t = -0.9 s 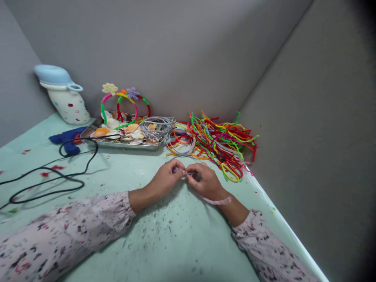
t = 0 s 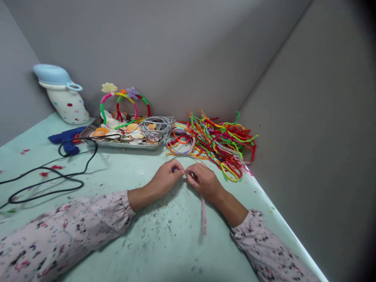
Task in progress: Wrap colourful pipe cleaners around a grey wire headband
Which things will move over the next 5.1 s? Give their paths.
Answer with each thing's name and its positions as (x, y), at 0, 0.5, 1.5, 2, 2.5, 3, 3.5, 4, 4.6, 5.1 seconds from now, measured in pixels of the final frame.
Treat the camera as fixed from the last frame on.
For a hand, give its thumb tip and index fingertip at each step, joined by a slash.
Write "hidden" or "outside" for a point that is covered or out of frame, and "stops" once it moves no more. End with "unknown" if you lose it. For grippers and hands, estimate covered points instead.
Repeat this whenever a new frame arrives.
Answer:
light pink pipe cleaner: (203, 204) (203, 204) (188, 173) (187, 165) (192, 164) (194, 161) (204, 158) stops
left hand: (183, 172)/(183, 173) (183, 171)/(183, 172) (186, 173)/(184, 175) (185, 173)/(185, 175) (187, 175)/(191, 177) stops
right hand: (188, 173)/(186, 175) (189, 173)/(186, 175) (190, 176)/(183, 168) (191, 170)/(188, 159) (194, 165)/(196, 163) (196, 165)/(197, 163) (197, 166)/(194, 165) (192, 167)/(191, 171) stops

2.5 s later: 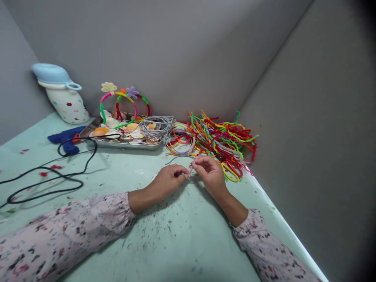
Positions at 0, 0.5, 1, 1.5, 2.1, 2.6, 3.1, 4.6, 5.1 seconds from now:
light pink pipe cleaner: (192, 164) (195, 161) (204, 159) stops
right hand: (195, 165)/(196, 164) (196, 165)/(197, 163) (198, 166)/(195, 166) (192, 168)/(191, 172) stops

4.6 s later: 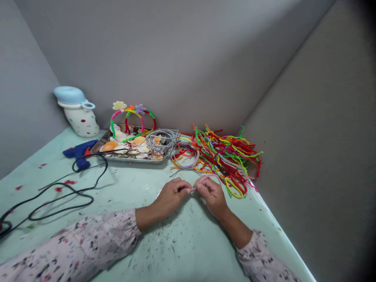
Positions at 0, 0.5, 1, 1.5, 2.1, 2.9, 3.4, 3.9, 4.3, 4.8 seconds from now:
light pink pipe cleaner: (207, 176) (207, 175) (205, 176) (205, 174) (205, 177) (212, 199) (211, 203) (210, 208) (213, 223) (218, 226)
right hand: (199, 184)/(198, 190) (198, 184)/(198, 190) (195, 190)/(193, 187) (195, 186)/(195, 189) (195, 188)/(195, 190) (194, 195)/(190, 193) (193, 195)/(187, 194) (191, 194)/(192, 188) (193, 191)/(192, 187) (194, 191)/(189, 187)

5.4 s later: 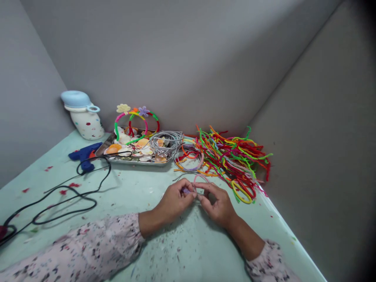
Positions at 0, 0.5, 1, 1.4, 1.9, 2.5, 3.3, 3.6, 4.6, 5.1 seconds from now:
light pink pipe cleaner: (199, 175) (201, 182) (209, 180) (206, 177) (209, 181) (209, 180) (208, 183) (210, 189) (216, 202) (222, 228)
left hand: (195, 194)/(193, 193) (196, 195)/(200, 198) (196, 196)/(199, 200) (197, 194)/(200, 198) (197, 194)/(200, 199) (197, 192)/(200, 199) (195, 190)/(198, 195) (193, 190)/(195, 195) stops
right hand: (200, 197)/(194, 186) (201, 190)/(201, 186) (206, 190)/(207, 187) (202, 189)/(197, 188) (201, 189)/(200, 192) (201, 188)/(201, 192) (200, 193)/(198, 194) (200, 196)/(196, 194) stops

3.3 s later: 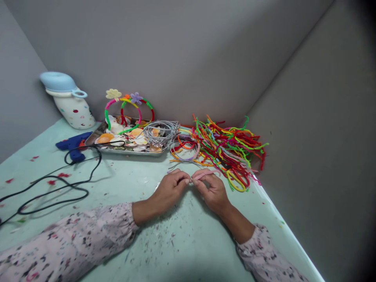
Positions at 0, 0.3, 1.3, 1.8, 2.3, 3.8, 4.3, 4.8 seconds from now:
light pink pipe cleaner: (203, 172) (205, 178) (210, 191) (216, 215) (214, 218) (190, 174) (196, 170) (203, 170)
right hand: (195, 182)/(193, 182) (195, 185)/(191, 183) (194, 186)/(191, 184) (192, 185)/(192, 182) (192, 184)/(190, 185) (197, 182)/(192, 168) (199, 177)/(199, 166) (202, 179)/(200, 177)

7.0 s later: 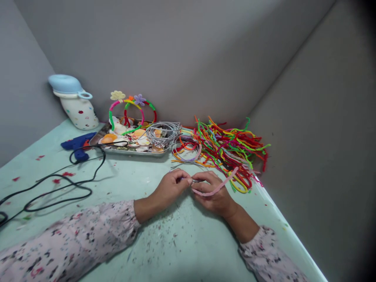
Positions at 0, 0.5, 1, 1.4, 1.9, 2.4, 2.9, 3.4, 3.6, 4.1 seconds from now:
light pink pipe cleaner: (213, 193) (214, 201) (215, 217) (220, 221) (192, 184) (193, 176) (197, 176) (206, 170) (208, 165) (213, 178)
right hand: (195, 193)/(190, 188) (193, 188)/(193, 182) (195, 185)/(193, 181) (195, 184)/(194, 185) (195, 185)/(192, 183) (197, 184)/(194, 176) (198, 179)/(199, 174) (204, 178)/(205, 175) (203, 178)/(200, 174) (197, 181)/(195, 182)

